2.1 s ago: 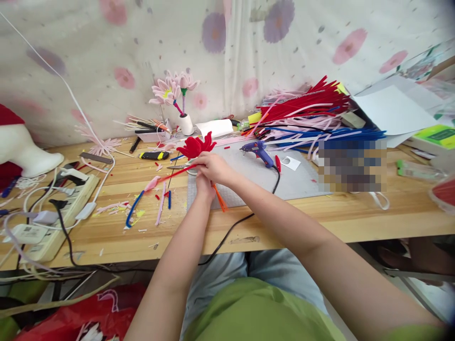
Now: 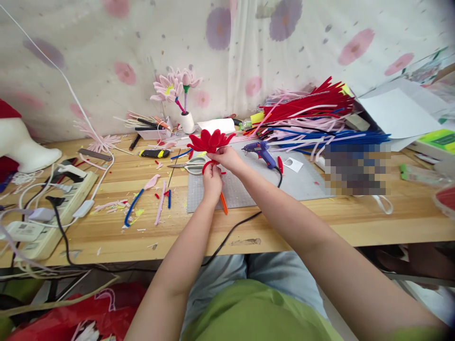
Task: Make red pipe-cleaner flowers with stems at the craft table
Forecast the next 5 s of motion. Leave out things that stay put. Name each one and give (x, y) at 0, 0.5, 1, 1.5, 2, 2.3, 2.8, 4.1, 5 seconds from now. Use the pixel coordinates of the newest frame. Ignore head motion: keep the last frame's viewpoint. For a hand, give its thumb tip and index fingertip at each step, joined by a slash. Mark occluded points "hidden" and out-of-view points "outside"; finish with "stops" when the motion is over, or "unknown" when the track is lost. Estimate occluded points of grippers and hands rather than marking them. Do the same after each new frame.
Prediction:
red pipe-cleaner flower with orange stem: (211, 150) (208, 150) (204, 151) (200, 151) (209, 148) (218, 148) (217, 148) (202, 143) (221, 138)
single red pipe cleaner: (207, 165) (199, 167) (214, 167) (216, 162) (215, 163) (218, 161) (228, 169) (202, 154) (223, 152)
right hand: (207, 155)/(215, 160) (202, 171)/(197, 170) (209, 163)/(207, 158) (218, 162)/(225, 165) (215, 166)/(216, 168) (220, 169)/(216, 167) (217, 155)/(220, 155) (204, 153)/(199, 156) (214, 158)/(219, 160)

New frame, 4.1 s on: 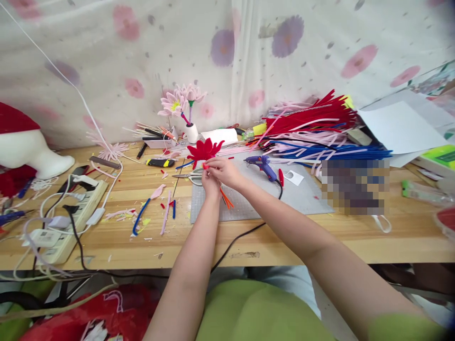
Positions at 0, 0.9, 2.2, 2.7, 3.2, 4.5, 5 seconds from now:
red pipe-cleaner flower with orange stem: (205, 156) (224, 153) (215, 157) (211, 157) (222, 152) (205, 159) (218, 151)
single red pipe cleaner: (205, 168) (225, 166) (199, 180) (234, 160) hidden (226, 166) (222, 165)
left hand: (212, 165)/(214, 165) (225, 169)/(226, 166) (221, 172)/(224, 171) (217, 170)/(219, 170) (227, 170)/(227, 165) (212, 170)/(213, 170) (222, 168)/(220, 165)
right hand: (208, 168)/(203, 170) (217, 171)/(222, 173) (221, 167)/(217, 164) (226, 164)/(225, 168) unknown

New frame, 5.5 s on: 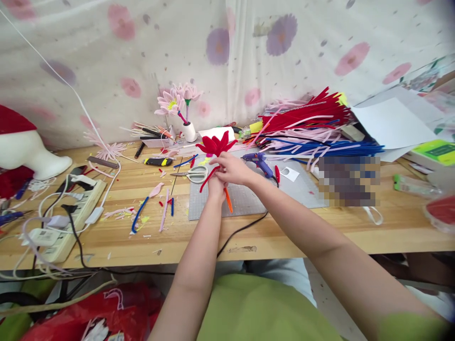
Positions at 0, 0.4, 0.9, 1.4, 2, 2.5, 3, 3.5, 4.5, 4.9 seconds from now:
single red pipe cleaner: (208, 177) (225, 163) (233, 167) (213, 175) (213, 176) (208, 173) (211, 169) (207, 169) (207, 165) (206, 166)
right hand: (221, 170)/(213, 166) (219, 163)/(215, 167) (221, 168)/(222, 170) (225, 163)/(224, 161) (214, 159)/(217, 157) (218, 162)/(217, 162) (212, 161)/(213, 155) (216, 160)/(217, 159) (213, 163)/(220, 160) (212, 164)/(221, 161)

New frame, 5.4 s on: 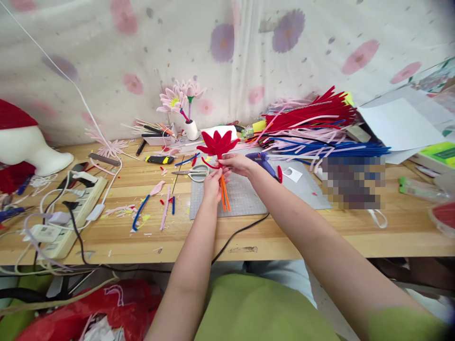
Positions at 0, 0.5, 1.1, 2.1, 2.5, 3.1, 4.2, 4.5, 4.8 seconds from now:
single red pipe cleaner: (210, 165) (206, 164) (205, 166) (226, 176) (228, 178) (223, 183) (223, 178) (232, 173) (226, 174)

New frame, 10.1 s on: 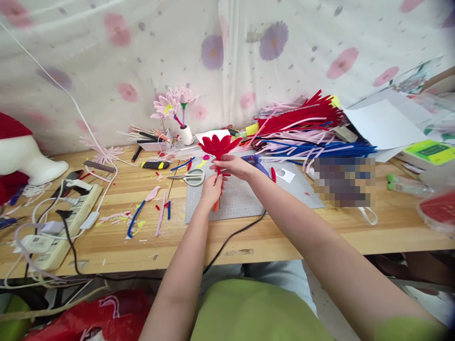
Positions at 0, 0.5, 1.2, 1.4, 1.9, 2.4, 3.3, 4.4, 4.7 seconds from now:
red pipe-cleaner flower with orange stem: (218, 154) (219, 153) (216, 156) (211, 155) (215, 154) (215, 153) (206, 150) stops
single red pipe cleaner: (223, 173) (226, 175) (223, 177) (221, 174) (223, 174) (221, 175) (213, 173) (213, 169) (213, 169)
left hand: (222, 174)/(226, 181) (223, 173)/(222, 177) (222, 176)/(223, 180) (221, 174)/(221, 178) (225, 180)/(222, 178) (224, 176)/(225, 178) (214, 172)/(215, 177) stops
right hand: (213, 164)/(214, 163) (212, 162)/(217, 160) (213, 161)/(211, 163) (217, 167)/(212, 165) (216, 168)/(215, 164) (216, 167)/(213, 162) (215, 171)/(214, 171) stops

